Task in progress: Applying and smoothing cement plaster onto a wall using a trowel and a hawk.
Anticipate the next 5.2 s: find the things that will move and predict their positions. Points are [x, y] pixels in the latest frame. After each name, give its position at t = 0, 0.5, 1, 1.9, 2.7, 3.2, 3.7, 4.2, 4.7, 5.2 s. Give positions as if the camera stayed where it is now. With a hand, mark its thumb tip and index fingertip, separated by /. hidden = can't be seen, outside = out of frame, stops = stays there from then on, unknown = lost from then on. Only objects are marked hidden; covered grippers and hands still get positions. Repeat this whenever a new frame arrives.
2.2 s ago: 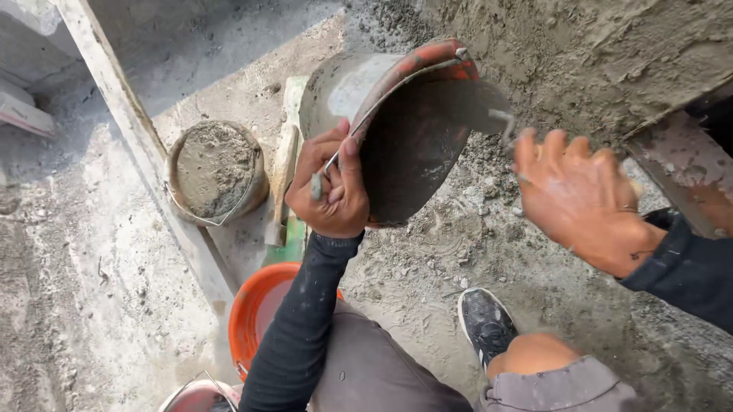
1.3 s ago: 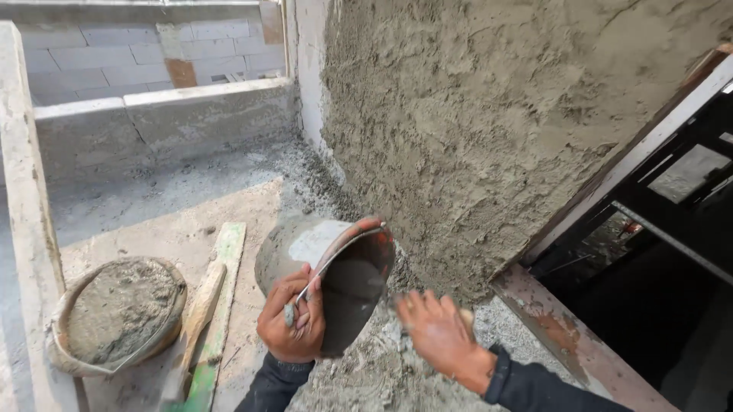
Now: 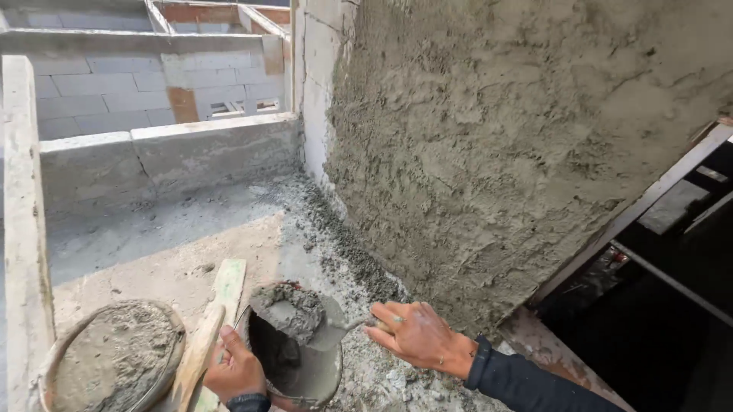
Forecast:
pointed trowel with wooden handle: [341, 328] [629, 29] [378, 371] [364, 322] [390, 308] [356, 365] [384, 326] outside [497, 359] [457, 373]
cement-stained bucket with orange rim: [292, 349] [300, 339] [288, 354] [317, 313] [302, 303] [346, 315] [294, 329] [299, 323] [325, 316] [190, 322]
left hand: [228, 327]/[235, 335] [247, 314]/[251, 320] [270, 313]/[268, 319] [299, 330]/[295, 338] [282, 334]/[284, 341] [272, 314]/[279, 306] [230, 294]/[248, 293] [240, 300]/[247, 304] [270, 287]/[278, 298] outside/[33, 395]
right hand: [368, 330]/[375, 311] [616, 41]/[595, 64] [399, 400]/[393, 383] [383, 352]/[381, 334] [413, 353]/[414, 332] [372, 387]/[381, 360] [426, 352]/[440, 328] [717, 195]/[688, 221] [508, 396]/[510, 397] outside

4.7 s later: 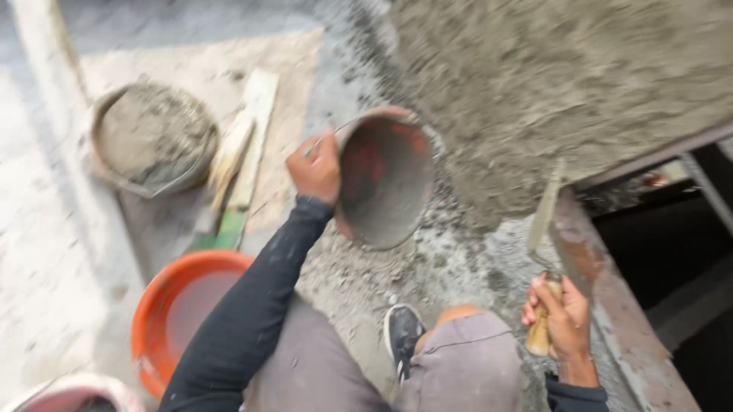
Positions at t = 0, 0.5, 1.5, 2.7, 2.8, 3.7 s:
pointed trowel with wooden handle: [538, 250] [480, 256] [247, 146] [209, 157] stops
cement-stained bucket with orange rim: [380, 177] [238, 158] outside hidden hidden [44, 273]
long green plastering float: [235, 166] [235, 166] [235, 166] hidden hidden [284, 225]
left hand: [324, 137]/[330, 151] [55, 193]/[98, 196] [60, 269]/[85, 274] unknown
right hand: [538, 282]/[538, 282] [480, 288]/[492, 295] [269, 153]/[270, 152] [260, 89]/[256, 76] [257, 100]/[257, 84] [233, 150]/[234, 172]

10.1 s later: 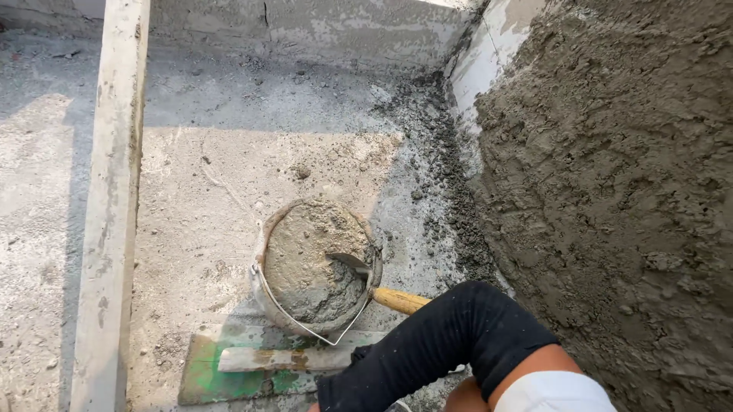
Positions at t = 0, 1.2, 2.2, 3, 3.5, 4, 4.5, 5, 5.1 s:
pointed trowel with wooden handle: [370, 282] [370, 282] [258, 278] [404, 195] [529, 154] [420, 169] [377, 170] [291, 268] [293, 257]
beige bucket full of mortar: [317, 265] [317, 265] [317, 265] [317, 265] [317, 265] [317, 265] [317, 265] [305, 232] [295, 238]
long green plastering float: [292, 364] [292, 364] [292, 364] [265, 389] [180, 388] [60, 386] outside hidden hidden
plastic Teh Gelas cup: hidden [301, 346] outside hidden hidden hidden hidden hidden hidden

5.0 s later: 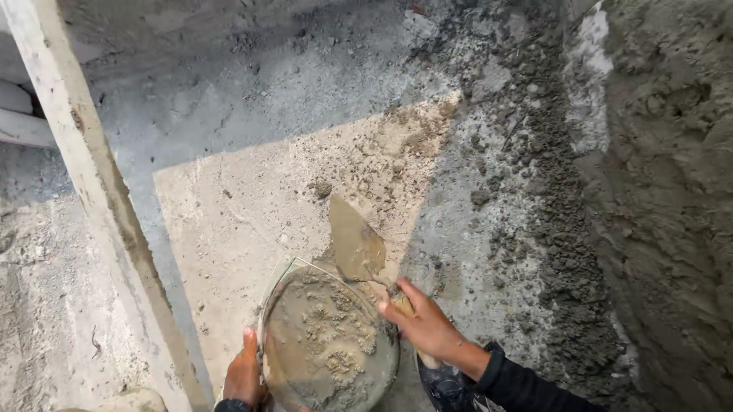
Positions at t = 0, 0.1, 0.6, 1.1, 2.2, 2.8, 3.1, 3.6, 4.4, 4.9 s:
pointed trowel with wooden handle: [372, 275] [374, 262] [417, 158] [517, 157] [519, 163] [496, 160] [513, 162] [509, 167] [488, 165] [536, 99]
beige bucket full of mortar: [329, 341] [329, 321] [368, 246] [411, 190] [419, 186] [427, 186] [421, 184] [419, 179] [422, 177] [437, 185]
left hand: [256, 327]/[263, 344] [245, 313]/[266, 336] [294, 256]/[318, 275] [354, 184]/[360, 219] [371, 191]/[372, 192] [380, 186]/[380, 191] [375, 190]/[377, 195] [373, 194]/[376, 197] [383, 187]/[386, 190] [394, 194]/[397, 196]
right hand: [379, 302]/[399, 280] [381, 292]/[398, 269] [422, 193]/[431, 186] [554, 184]/[576, 169] [574, 188]/[582, 188] [549, 178]/[561, 183] [553, 182]/[555, 178] [561, 196]/[564, 196] [533, 203]/[547, 202] [572, 96]/[615, 108]

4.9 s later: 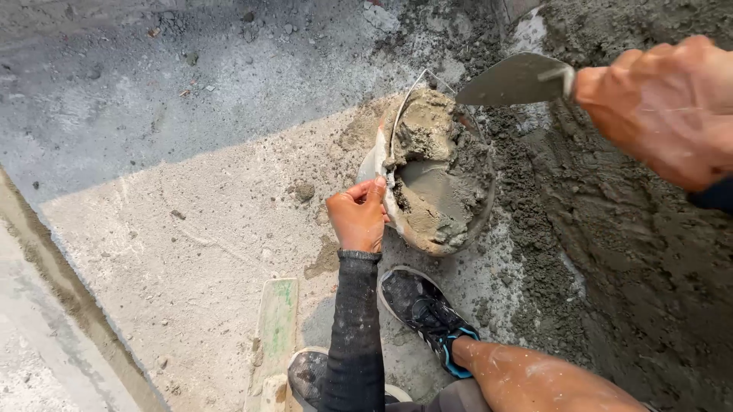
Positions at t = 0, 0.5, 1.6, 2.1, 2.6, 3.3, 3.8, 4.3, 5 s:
pointed trowel with wooden handle: [547, 78] [511, 185] [546, 197] [489, 182] [483, 215] [487, 225] [539, 165] outside outside
beige bucket full of mortar: [435, 169] [420, 168] [428, 174] [421, 169] [424, 171] [423, 174] [437, 181] stops
left hand: [382, 179]/[382, 181] [381, 177]/[381, 180] [368, 191]/[368, 191] [355, 191]/[356, 191] [353, 194]/[354, 195] [350, 194]/[351, 194] [358, 198]/[362, 197] [360, 199]/[364, 198] [361, 189]/[368, 188]
right hand: [594, 80]/[637, 99] [564, 215]/[577, 219] [619, 230]/[602, 209] [533, 212]/[540, 214] [522, 242]/[546, 233] [517, 246]/[530, 240] [577, 189]/[581, 204] outside outside

